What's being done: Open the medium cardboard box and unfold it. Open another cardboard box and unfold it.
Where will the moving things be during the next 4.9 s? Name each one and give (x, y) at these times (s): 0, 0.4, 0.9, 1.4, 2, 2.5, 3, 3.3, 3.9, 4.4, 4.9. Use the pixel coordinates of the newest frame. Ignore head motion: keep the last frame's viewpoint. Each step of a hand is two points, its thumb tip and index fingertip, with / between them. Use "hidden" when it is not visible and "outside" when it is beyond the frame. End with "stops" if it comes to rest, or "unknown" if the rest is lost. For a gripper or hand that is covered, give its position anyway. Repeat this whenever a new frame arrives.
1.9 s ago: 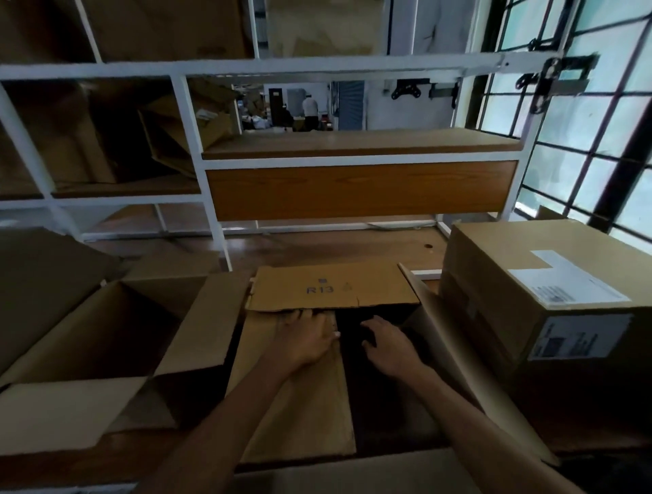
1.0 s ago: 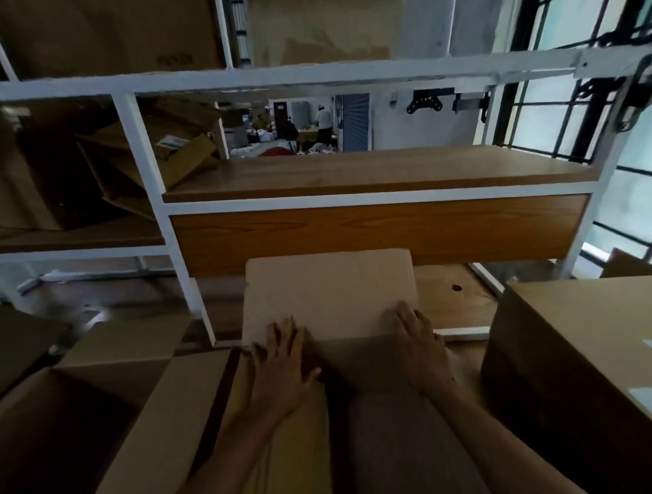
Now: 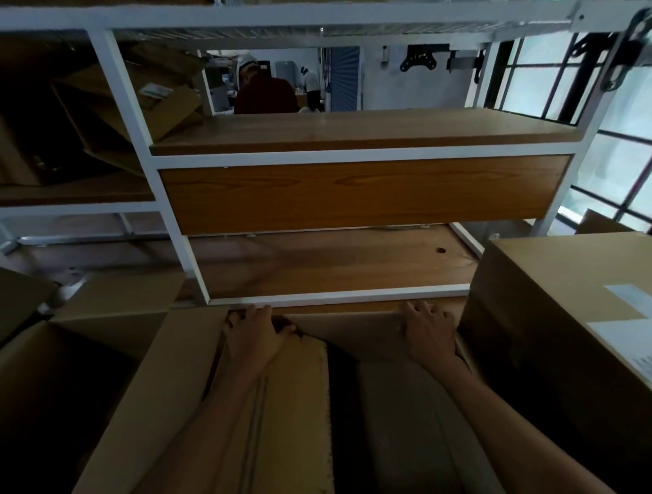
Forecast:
medium shallow cardboard box: (346, 407) (355, 391) (357, 415) (322, 433) (341, 418) (377, 429) (306, 428) (320, 434) (307, 392) stops
left hand: (295, 323)/(270, 310) (272, 319)/(265, 304) (248, 335)/(255, 327) unknown
right hand: (400, 326)/(403, 306) (408, 310)/(415, 290) (342, 325)/(324, 340) (135, 405)/(171, 328) (184, 459)/(203, 403) (210, 452)/(231, 373) (113, 432)/(146, 376) (158, 420)/(154, 397) (459, 452)/(447, 427) outside outside

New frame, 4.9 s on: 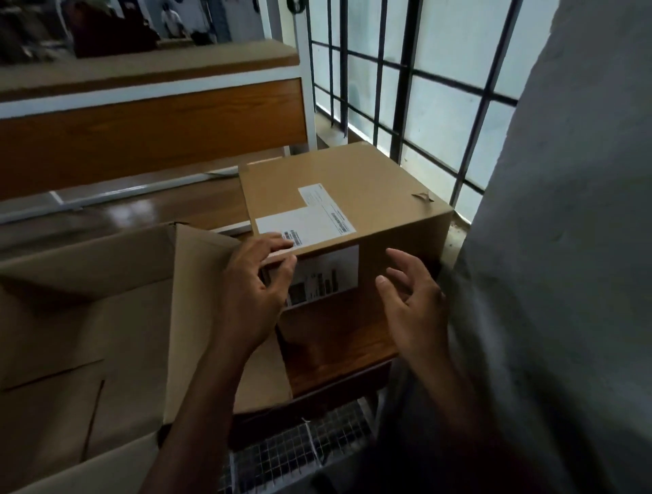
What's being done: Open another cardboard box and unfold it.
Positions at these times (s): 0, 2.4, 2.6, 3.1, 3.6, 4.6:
tall cardboard box with white labels: (341, 234) (263, 237) (279, 234) (282, 222) (289, 236) (285, 228)
left hand: (291, 255)/(293, 243) (178, 178)/(173, 169) (193, 165)/(186, 157) (170, 61)/(174, 45) (207, 163)/(191, 157) (230, 153)/(223, 152)
right hand: (378, 275)/(387, 244) (137, 205)/(161, 207) (238, 156)/(257, 142) (178, 165)/(187, 115) (196, 243)/(181, 194) (275, 157)/(278, 146)

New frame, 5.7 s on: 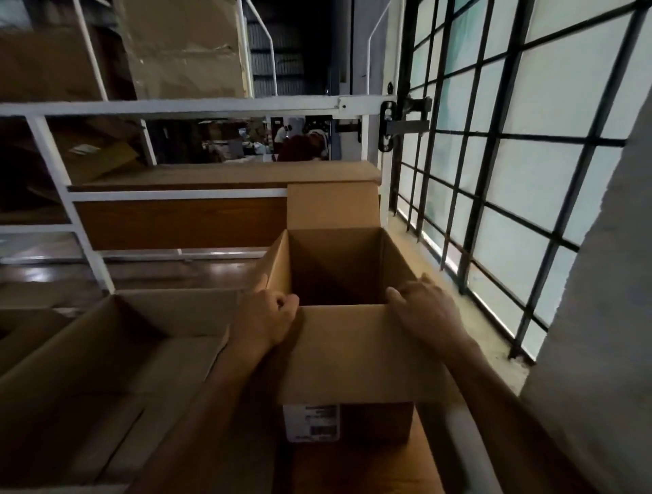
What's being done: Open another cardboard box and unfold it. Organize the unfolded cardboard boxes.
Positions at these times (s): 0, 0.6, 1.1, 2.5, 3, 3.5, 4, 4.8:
tall cardboard box with white labels: (341, 326) (345, 325) (353, 313) (379, 305) stops
left hand: (292, 296)/(285, 298) (300, 271)/(297, 252) (313, 239)/(300, 205) outside outside unknown
right hand: (390, 290)/(395, 297) (381, 270)/(386, 264) (384, 242)/(384, 209) outside/(124, 455) outside unknown

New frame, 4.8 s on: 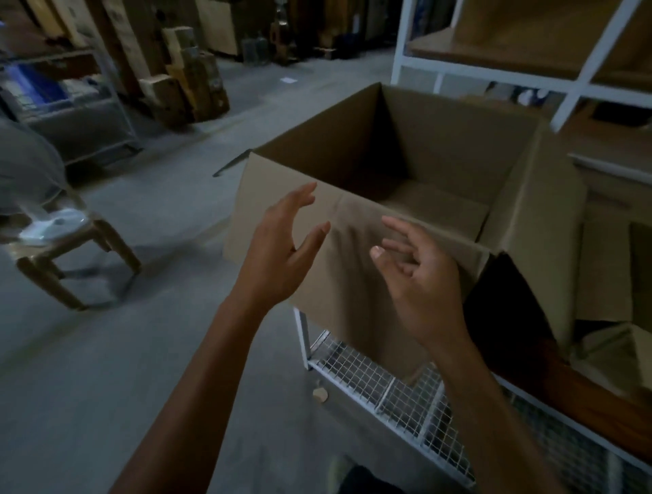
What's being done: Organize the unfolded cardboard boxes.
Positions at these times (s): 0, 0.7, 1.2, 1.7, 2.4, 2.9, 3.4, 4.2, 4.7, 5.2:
large deep cardboard box: (407, 214) (401, 203) (385, 209) (374, 192) (374, 200) (407, 196) stops
left hand: (327, 222)/(311, 181) (298, 156)/(304, 174) (281, 156)/(276, 183) (273, 141)/(259, 162) (264, 166)/(282, 152) (301, 259)/(327, 239) outside unknown
right hand: (375, 247)/(383, 215) (364, 189)/(373, 211) (379, 196)/(369, 217) (357, 181)/(346, 200) (322, 210)/(358, 189) (337, 306)/(388, 296) outside unknown

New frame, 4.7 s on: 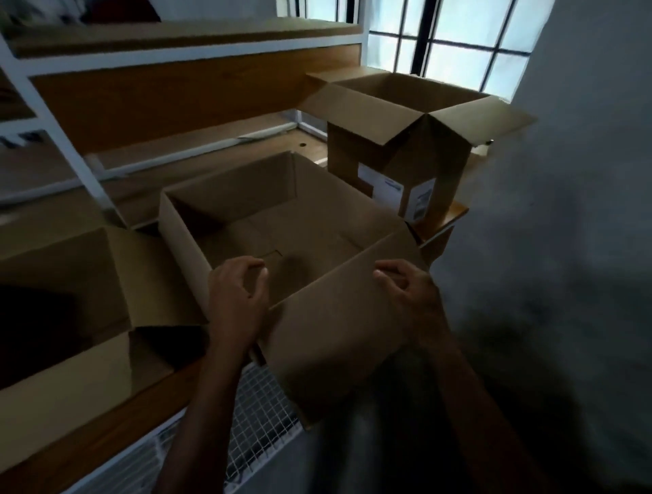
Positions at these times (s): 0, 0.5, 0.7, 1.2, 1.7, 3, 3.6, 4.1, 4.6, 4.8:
medium shallow cardboard box: (295, 260) (304, 258) (314, 257) (351, 308) (413, 315) outside hidden hidden hidden hidden
left hand: (263, 269)/(261, 265) (249, 303)/(219, 297) (259, 327)/(236, 316) (325, 420)/(304, 414) (458, 445)/(428, 447) unknown
right hand: (375, 272)/(374, 264) (381, 228)/(407, 214) (394, 238)/(417, 231) (459, 297)/(456, 277) (521, 271)/(499, 252) (444, 401)/(399, 327) outside unknown

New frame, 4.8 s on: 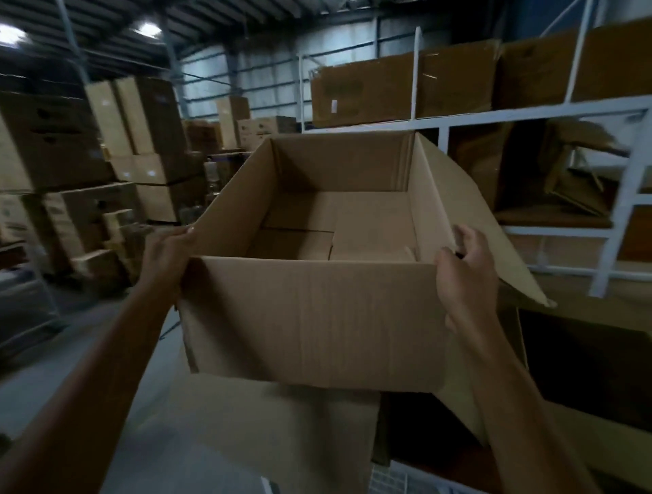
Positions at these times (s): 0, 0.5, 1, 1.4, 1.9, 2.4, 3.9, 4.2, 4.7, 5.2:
medium shallow cardboard box: (326, 255) (312, 277) (288, 282) (271, 301) (279, 330) (268, 337) (259, 305) (231, 309) (278, 343) hidden
left hand: (195, 229)/(209, 231) (202, 243)/(216, 245) (200, 249)/(212, 252) (189, 278)/(198, 283) (212, 316)/(207, 296) (220, 330)/(215, 338) (237, 324)/(238, 339) (222, 313)/(233, 332) outside outside
right hand: (442, 244)/(465, 219) (403, 259)/(422, 238) (348, 280)/(374, 264) (339, 301)/(364, 282) (322, 337)/(367, 334) (264, 359)/(278, 354) (255, 320)/(263, 351) (246, 335)/(257, 343) outside unknown

